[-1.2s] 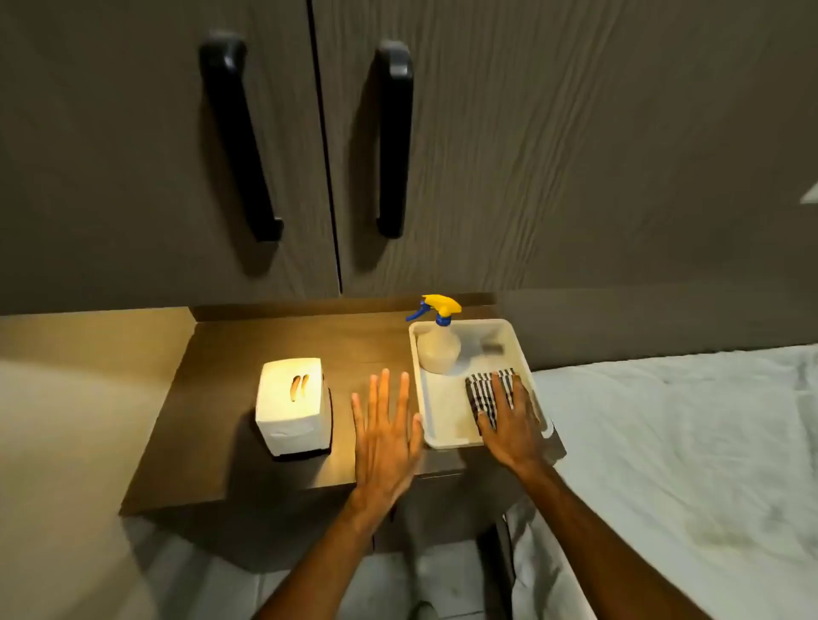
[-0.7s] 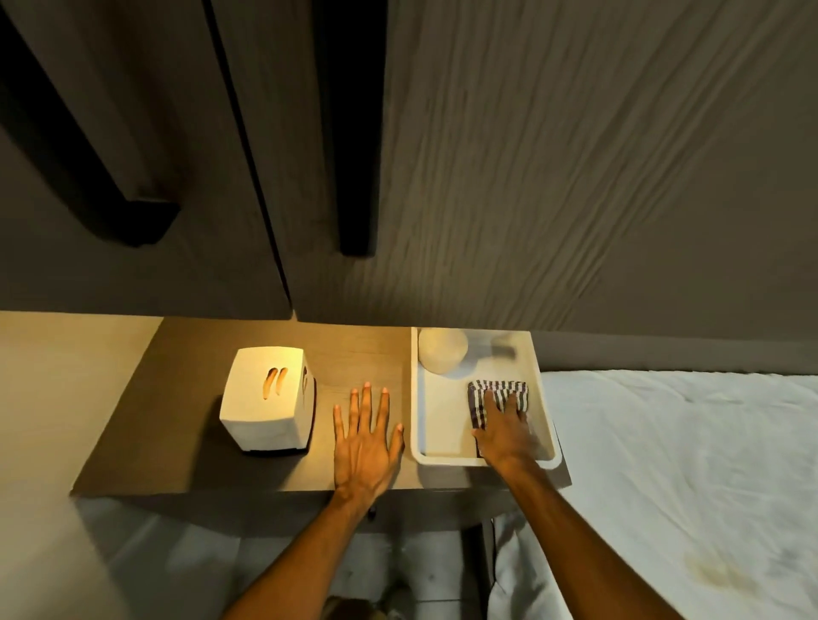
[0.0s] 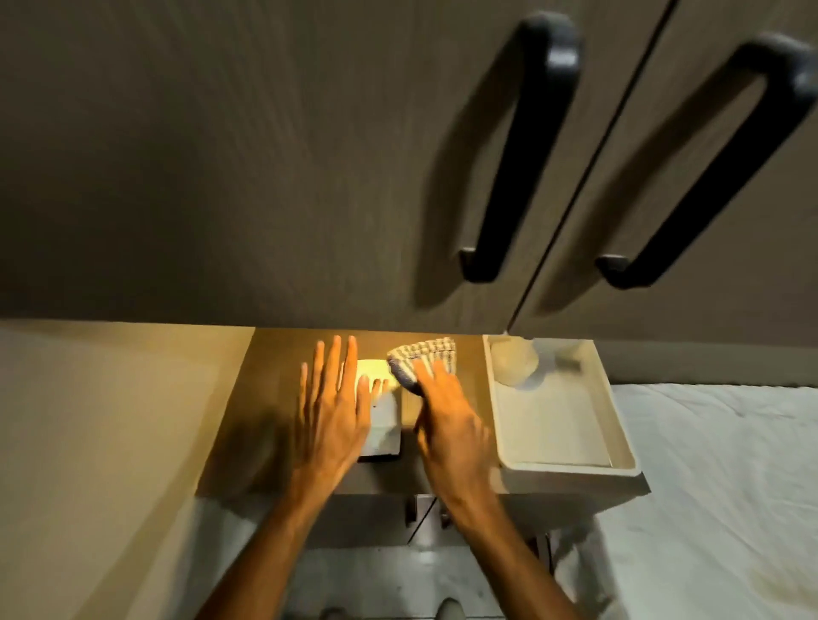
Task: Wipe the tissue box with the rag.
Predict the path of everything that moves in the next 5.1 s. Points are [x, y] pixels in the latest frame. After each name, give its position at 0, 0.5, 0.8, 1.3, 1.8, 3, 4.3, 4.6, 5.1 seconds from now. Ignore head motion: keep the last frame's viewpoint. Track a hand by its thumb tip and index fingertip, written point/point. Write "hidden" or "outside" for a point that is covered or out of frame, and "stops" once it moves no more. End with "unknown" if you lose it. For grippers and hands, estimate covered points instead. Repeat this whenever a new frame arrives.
black and white striped rag: [423, 363] [361, 378] [383, 385] [378, 387] [368, 385] [389, 375] [408, 405] [411, 399] [404, 380]
left hand: [362, 380]/[349, 345] [346, 404]/[343, 371] [348, 406]/[340, 368] [351, 407]/[340, 368] [352, 409]/[345, 369] [348, 401]/[342, 365] [389, 378]/[381, 345] stops
right hand: [428, 403]/[420, 357] [355, 406]/[360, 369] [366, 411]/[383, 373] [362, 419]/[378, 376] [351, 425]/[366, 378] [372, 398]/[394, 366] [419, 413]/[412, 404] [410, 404]/[410, 385] [406, 394]/[404, 377]

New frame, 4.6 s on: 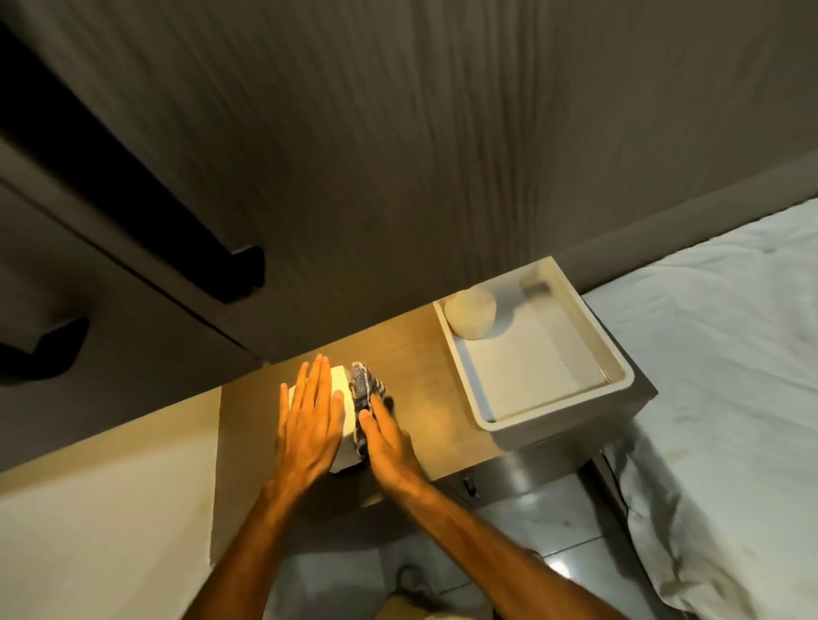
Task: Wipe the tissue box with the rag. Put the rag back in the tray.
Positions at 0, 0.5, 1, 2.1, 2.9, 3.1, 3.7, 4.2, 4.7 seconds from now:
black and white striped rag: [367, 400] [354, 384] [350, 379] [369, 380] [352, 364] [375, 398] [368, 421] [548, 331] [544, 354]
left hand: [334, 392]/[320, 360] [333, 390]/[321, 361] [336, 391]/[322, 362] [337, 395]/[323, 363] [335, 394]/[323, 363] [335, 393]/[323, 362] [335, 394]/[323, 363] [447, 393]/[430, 362] [452, 408]/[423, 381]
right hand: [364, 408]/[365, 386] [356, 400]/[356, 380] [355, 389]/[351, 373] [369, 391]/[366, 387] [359, 375]/[353, 373] [371, 413]/[372, 405] [369, 422]/[361, 414] [534, 336]/[550, 342] [543, 376]/[542, 352]

